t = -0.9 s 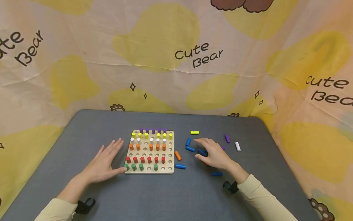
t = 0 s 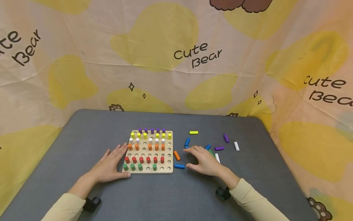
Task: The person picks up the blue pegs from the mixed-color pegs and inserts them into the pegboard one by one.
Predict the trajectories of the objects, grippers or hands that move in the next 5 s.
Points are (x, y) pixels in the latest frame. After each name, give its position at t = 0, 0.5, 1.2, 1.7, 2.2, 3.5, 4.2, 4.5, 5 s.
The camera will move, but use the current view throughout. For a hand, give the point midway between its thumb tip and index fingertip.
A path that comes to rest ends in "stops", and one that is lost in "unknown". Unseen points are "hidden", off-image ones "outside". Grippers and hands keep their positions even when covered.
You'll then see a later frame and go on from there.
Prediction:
blue peg: (180, 166) (180, 166) (180, 166) (179, 165) (180, 165) (168, 155) (154, 150) (148, 148) (140, 147)
right hand: (183, 158) (179, 162) (176, 166) (175, 166) (175, 167) (163, 155) (149, 150) (144, 148) (135, 148)

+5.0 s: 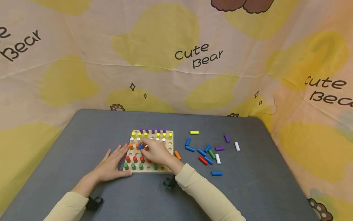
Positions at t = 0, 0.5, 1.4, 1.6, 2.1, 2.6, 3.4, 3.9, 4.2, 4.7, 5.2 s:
blue peg: (141, 147) (135, 150) (130, 150) (129, 150) stops
right hand: (136, 148) (131, 151) (125, 150) (126, 150) (126, 150) (130, 151) (150, 145) (166, 142) (174, 141) (183, 143) (187, 148)

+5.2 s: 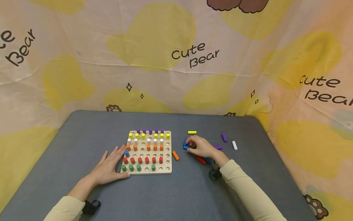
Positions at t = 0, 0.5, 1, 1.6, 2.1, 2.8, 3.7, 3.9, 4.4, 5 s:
blue peg: (188, 149) (187, 149) (188, 148) (188, 147) (186, 145) (180, 143) (168, 141) (166, 141) (158, 142) (148, 143)
right hand: (185, 148) (185, 149) (185, 149) (184, 149) (182, 146) (176, 144) (165, 143) (162, 143) (155, 144) (144, 146)

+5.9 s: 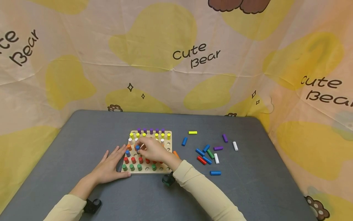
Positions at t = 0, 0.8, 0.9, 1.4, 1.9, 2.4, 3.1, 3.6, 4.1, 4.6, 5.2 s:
right hand: (134, 150) (131, 152) (131, 152) (131, 152) (132, 152) (134, 149) (147, 143) (163, 136) (174, 135) (181, 138) (181, 140)

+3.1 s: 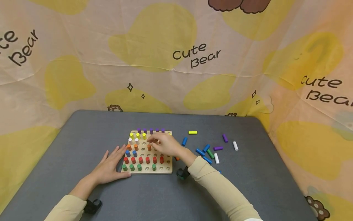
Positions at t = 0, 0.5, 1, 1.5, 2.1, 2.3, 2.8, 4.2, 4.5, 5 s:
right hand: (147, 143) (163, 136) (174, 135) (181, 138) (181, 140) (181, 141) (181, 142) (178, 137) stops

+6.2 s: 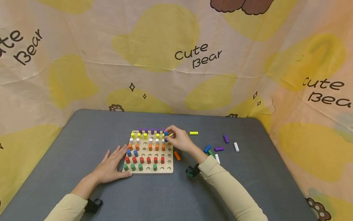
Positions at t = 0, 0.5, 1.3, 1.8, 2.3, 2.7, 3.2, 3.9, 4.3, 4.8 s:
blue peg: (166, 135) (156, 139) (146, 146) (143, 151) (143, 152) stops
right hand: (163, 136) (153, 139) (143, 146) (140, 150) (140, 151) (140, 152) (139, 153) (141, 151) (146, 148) (159, 144)

